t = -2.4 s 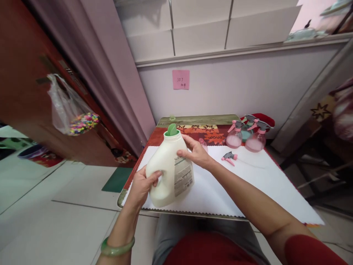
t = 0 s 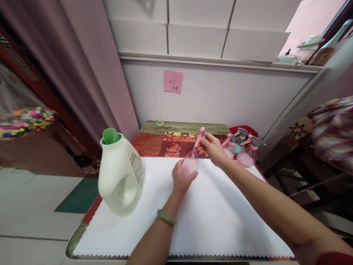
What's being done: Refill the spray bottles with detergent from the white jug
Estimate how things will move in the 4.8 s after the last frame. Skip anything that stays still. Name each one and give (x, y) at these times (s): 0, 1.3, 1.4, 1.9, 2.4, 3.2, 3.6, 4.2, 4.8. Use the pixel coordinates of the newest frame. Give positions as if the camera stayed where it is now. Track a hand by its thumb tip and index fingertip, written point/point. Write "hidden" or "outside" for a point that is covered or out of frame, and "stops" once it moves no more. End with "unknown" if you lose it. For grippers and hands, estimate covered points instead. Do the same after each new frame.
pink and grey trigger spray head: (201, 135) (202, 138) (202, 138) (204, 139) (205, 139) (202, 139) (204, 139) (204, 143) (208, 139)
left hand: (196, 172)/(185, 161) (174, 162)/(197, 167) (176, 162)/(197, 167) (179, 162)/(198, 171) (176, 160)/(195, 166) (177, 160)/(193, 163) (199, 174)/(178, 160) (180, 161)/(194, 165) (181, 175)/(180, 158)
right hand: (198, 137)/(199, 138) (194, 142)/(190, 141) (195, 142)/(191, 141) (197, 144)/(191, 145) (196, 142)/(193, 142) (195, 142)/(189, 145) (197, 141)/(193, 144) (196, 148)/(193, 151) (201, 148)/(194, 150)

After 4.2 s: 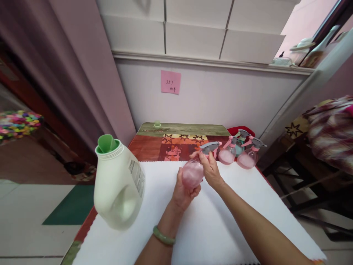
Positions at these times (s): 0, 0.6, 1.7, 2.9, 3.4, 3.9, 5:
translucent pink spray bottle body: (192, 173) (193, 170) (190, 170) (249, 164) (246, 170) stops
pink and grey trigger spray head: (210, 148) (215, 143) (210, 150) (262, 153) (259, 157) stops
left hand: (182, 166)/(197, 170) (185, 183)/(182, 163) (179, 167)/(188, 160) (201, 176)/(196, 176) (202, 175)/(199, 170) (203, 180)/(208, 170) unknown
right hand: (200, 152)/(196, 155) (205, 153)/(198, 155) (192, 155)/(187, 153) (239, 169)/(256, 156) (253, 181)/(265, 174) (210, 200)/(202, 172) (221, 183)/(211, 182)

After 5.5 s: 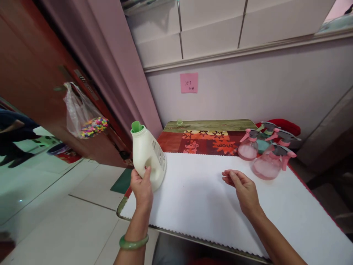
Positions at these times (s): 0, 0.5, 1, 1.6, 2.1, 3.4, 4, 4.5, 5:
white detergent jug with green spout: (148, 158) (185, 138) (193, 146) (185, 144) stops
left hand: (151, 166)/(145, 166) (206, 152)/(201, 147) (186, 151)/(173, 145) (187, 153)/(173, 145) (200, 161)/(195, 159) (213, 169)/(206, 151) (212, 155)/(214, 128) (209, 148)/(211, 124) (192, 159)/(178, 141)
right hand: (230, 171)/(226, 173) (205, 174)/(210, 156) (203, 163)/(205, 160) (199, 155)/(201, 146) (210, 162)/(210, 165) (220, 158)/(222, 160) (234, 155)/(238, 128) (228, 146)/(228, 123) (256, 178)/(263, 189)

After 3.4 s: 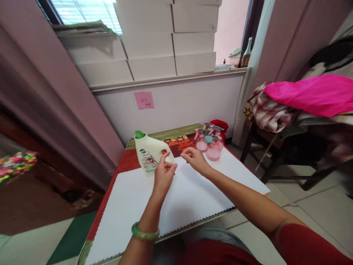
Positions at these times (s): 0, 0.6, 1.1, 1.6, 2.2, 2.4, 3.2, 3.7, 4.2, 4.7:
white detergent jug with green spout: (152, 154) (152, 154) (152, 154) (152, 154) (153, 153) (151, 161) (148, 159) stops
translucent pink spray bottle body: (213, 151) (213, 151) (213, 151) (213, 151) (213, 151) (213, 151) (212, 151) (201, 152) (187, 169) (182, 163)
pink and grey trigger spray head: (217, 139) (217, 139) (217, 139) (217, 139) (217, 139) (217, 139) (215, 140) (206, 133) (169, 127) (164, 132)
left hand: (177, 164)/(169, 153) (175, 155)/(171, 134) (173, 151)/(169, 132) (160, 164)/(144, 151) (132, 156)/(145, 155) (131, 168)/(143, 165) (140, 178)/(142, 169) (181, 156)/(178, 150) (178, 138)/(178, 144) (172, 132)/(171, 144)
right hand: (180, 155)/(182, 156) (190, 150)/(187, 130) (185, 145)/(181, 129) (207, 161)/(213, 167) (169, 158)/(169, 155) (170, 162)/(170, 159) (206, 154)/(219, 146) (195, 159)/(203, 143) (194, 150)/(177, 166) (184, 160)/(182, 157)

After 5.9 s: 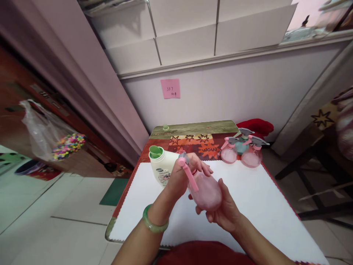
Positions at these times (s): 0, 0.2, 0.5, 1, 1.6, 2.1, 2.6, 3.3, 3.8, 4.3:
translucent pink spray bottle body: (206, 191) (207, 187) (208, 188) (212, 170) (187, 151) (180, 150) (178, 147) (176, 146) (172, 145) (167, 140)
pink and grey trigger spray head: (184, 162) (177, 166) (155, 160) (65, 192) (128, 198) (126, 199) (127, 199) (130, 200) stops
left hand: (197, 156)/(199, 171) (195, 154)/(198, 169) (168, 143)/(180, 158) (72, 171)/(94, 185) (140, 188)/(144, 196) (139, 189)/(143, 197) (139, 189)/(144, 196) (137, 195)/(153, 186) (142, 192)/(153, 186) (142, 191)/(153, 186)
right hand: (218, 177)/(194, 184) (211, 198)/(210, 175) (204, 205)/(219, 178) (215, 177)/(217, 160) (187, 151)/(191, 140) (177, 150)/(182, 137) (172, 148)/(179, 135) (170, 149)/(175, 134) (166, 148)/(169, 130) (158, 147)/(164, 127)

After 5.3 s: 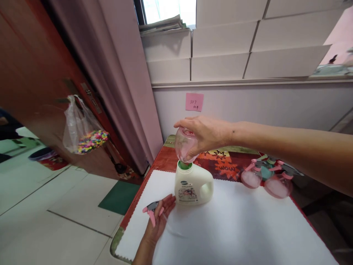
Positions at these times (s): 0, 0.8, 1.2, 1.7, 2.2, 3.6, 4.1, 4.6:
translucent pink spray bottle body: (186, 144) (189, 144) (200, 144) (202, 145) (213, 151) (213, 223) (212, 222) (206, 230)
pink and grey trigger spray head: (152, 208) (151, 208) (151, 208) (152, 208) (148, 207) (161, 202) (166, 201) (161, 207)
left hand: (161, 201)/(170, 197) (160, 200)/(170, 196) (160, 200)/(170, 196) (160, 200)/(170, 196) (157, 198)/(167, 196) (172, 183)/(185, 192) (181, 186)/(189, 198) (182, 194)/(187, 210)
right hand: (187, 159)/(175, 129) (189, 157)/(179, 131) (198, 152)/(195, 126) (201, 154)/(197, 128) (218, 148)/(216, 139) (207, 249)/(222, 203) (206, 239)/(221, 231) (222, 207)/(198, 219)

